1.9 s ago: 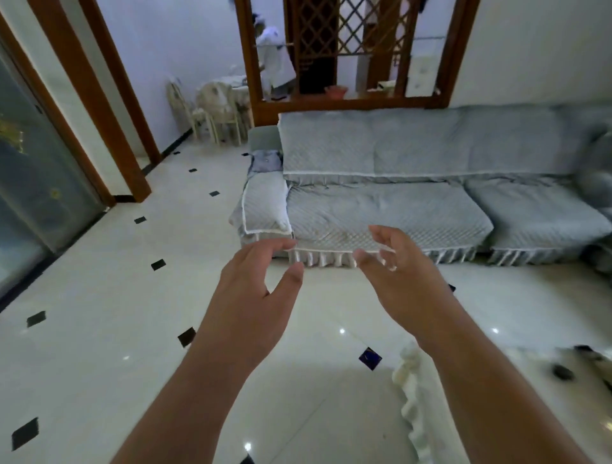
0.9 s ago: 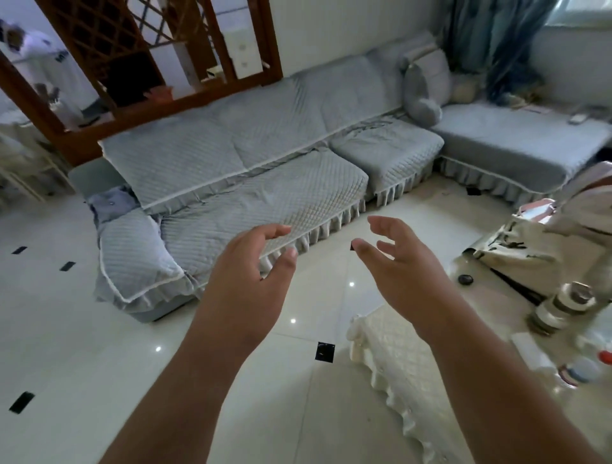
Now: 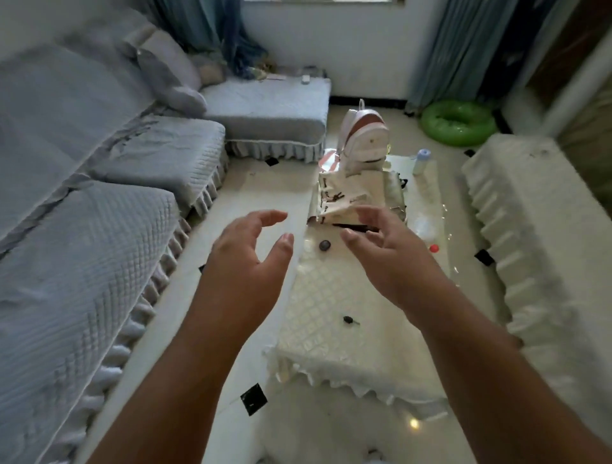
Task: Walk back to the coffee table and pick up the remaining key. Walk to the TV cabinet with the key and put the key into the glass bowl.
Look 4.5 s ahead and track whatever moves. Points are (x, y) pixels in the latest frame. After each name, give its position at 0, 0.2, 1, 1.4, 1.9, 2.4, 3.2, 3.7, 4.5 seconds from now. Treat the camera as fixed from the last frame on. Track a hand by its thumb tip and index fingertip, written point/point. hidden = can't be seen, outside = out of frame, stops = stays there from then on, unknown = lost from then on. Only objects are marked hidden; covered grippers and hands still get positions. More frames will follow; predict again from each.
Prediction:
key with black head and small ring: (349, 320) (349, 320) (349, 320) (349, 320) (349, 320) (350, 325) (362, 249) (399, 154) outside
left hand: (290, 231)/(286, 207) (317, 242)/(318, 221) (354, 262)/(354, 255) (350, 283)/(350, 279) (340, 307)/(340, 303) (346, 304)/(347, 300) (357, 253)/(357, 249) (373, 152)/(373, 142) outside
right hand: (344, 227)/(354, 206) (364, 245)/(378, 227) (379, 285)/(385, 279) (363, 299)/(369, 299) (348, 324)/(354, 316) (350, 326)/(351, 324) (360, 251)/(364, 250) (394, 157)/(403, 157) outside

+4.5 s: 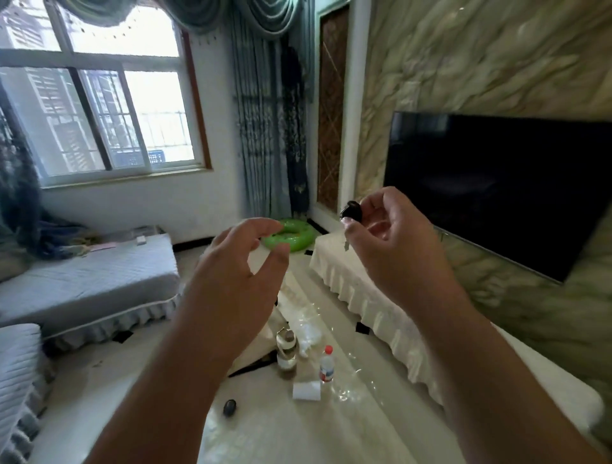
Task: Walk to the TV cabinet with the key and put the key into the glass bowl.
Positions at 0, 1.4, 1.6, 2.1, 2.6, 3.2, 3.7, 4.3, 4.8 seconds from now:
key with black head and small ring: (352, 212) outside outside outside (546, 232) (524, 215) (467, 200) (403, 193) (380, 187)
left hand: (285, 243)/(285, 223) outside outside (561, 242)/(547, 228) (519, 225)/(499, 215) (505, 213)/(483, 206) (447, 197)/(430, 193) (387, 192)/(376, 189) (371, 178)/(361, 176)
right hand: (345, 219)/(355, 217) outside outside outside (536, 229)/(537, 231) (510, 210)/(512, 210) (458, 197)/(460, 197) (399, 192)/(400, 192) (376, 188)/(378, 188)

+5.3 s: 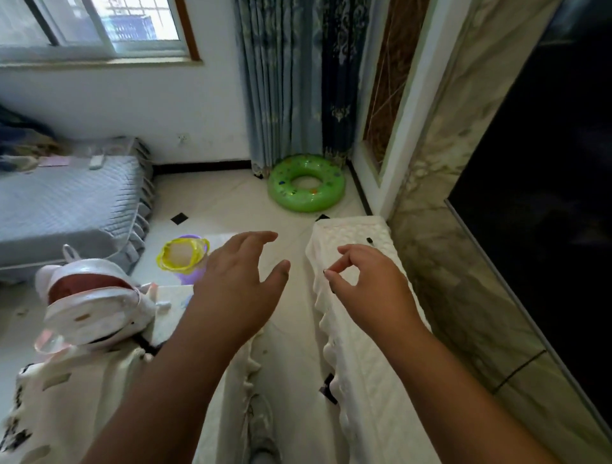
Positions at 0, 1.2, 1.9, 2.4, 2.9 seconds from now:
key with black head and small ring: hidden (369, 157) (381, 189) (373, 213) (370, 225)
left hand: (286, 260)/(276, 230) (346, 117)/(348, 110) (379, 143)/(384, 141) (378, 158)/(382, 157) (375, 180)/(380, 178)
right hand: (328, 272)/(334, 275) (370, 154)/(372, 154) (383, 190)/(381, 191) (379, 213)/(376, 214) (376, 227)/(372, 227)

